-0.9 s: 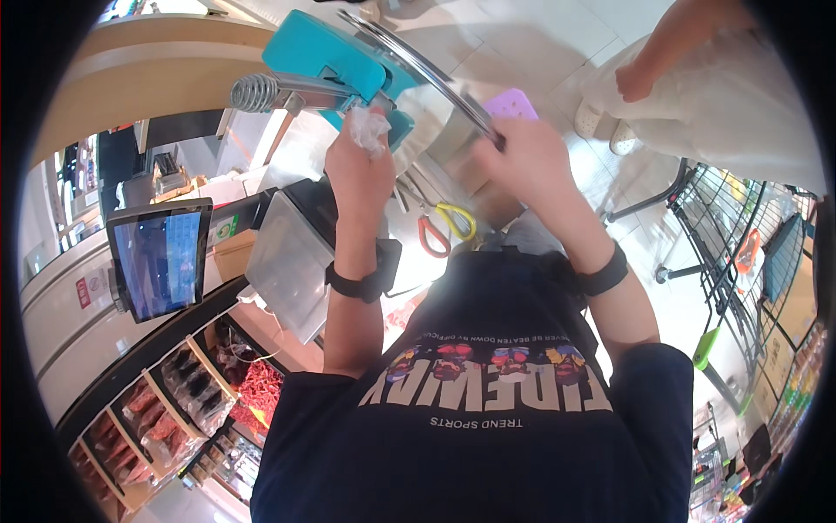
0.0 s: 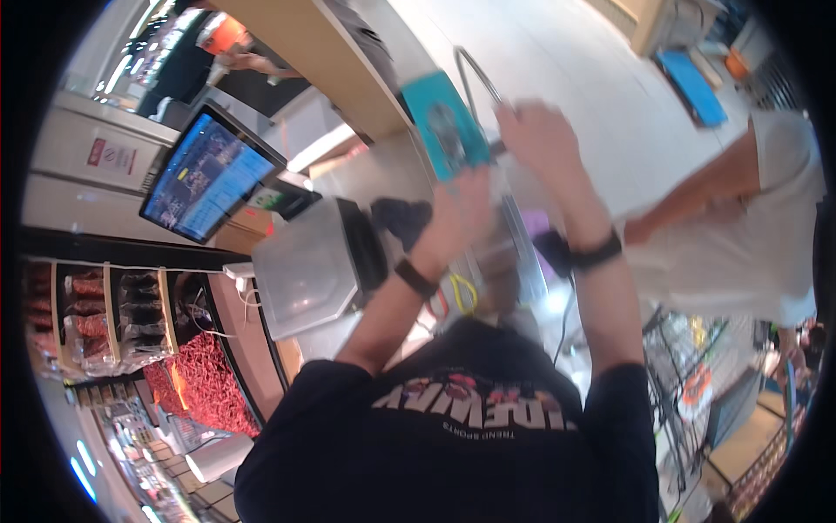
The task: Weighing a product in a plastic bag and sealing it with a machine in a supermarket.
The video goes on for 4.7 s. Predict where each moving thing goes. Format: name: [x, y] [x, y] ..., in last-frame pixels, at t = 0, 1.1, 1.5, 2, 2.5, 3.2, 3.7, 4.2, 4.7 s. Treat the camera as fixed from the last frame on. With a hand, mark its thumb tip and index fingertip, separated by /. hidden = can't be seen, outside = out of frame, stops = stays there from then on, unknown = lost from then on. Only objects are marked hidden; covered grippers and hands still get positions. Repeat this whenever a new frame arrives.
clear plastic bag of white product: [489, 229] [453, 310] [391, 325] [401, 315] [395, 318] [403, 321] [415, 322] [419, 294] [430, 302]
metal lever handle of the teal bag sealer: [481, 78] [480, 97] [480, 103] [480, 103] [480, 103] hidden hidden hidden hidden
white printed price label: hidden hidden hidden hidden hidden hidden [453, 299] [466, 277] [459, 314]
left hand: [486, 197]/[485, 175] [451, 347]/[437, 290] [427, 353]/[407, 316] [404, 339]/[394, 324] [404, 339]/[394, 325] [403, 337]/[391, 323] [410, 330]/[402, 312] [418, 281]/[411, 277] [417, 295]/[413, 285]
right hand: [497, 103]/[520, 123] [460, 318]/[454, 313] [402, 342]/[414, 345] [396, 300]/[393, 289] [379, 301]/[382, 295] [379, 303]/[380, 302] [456, 302]/[459, 306] [461, 292]/[465, 285] [442, 325]/[450, 304]

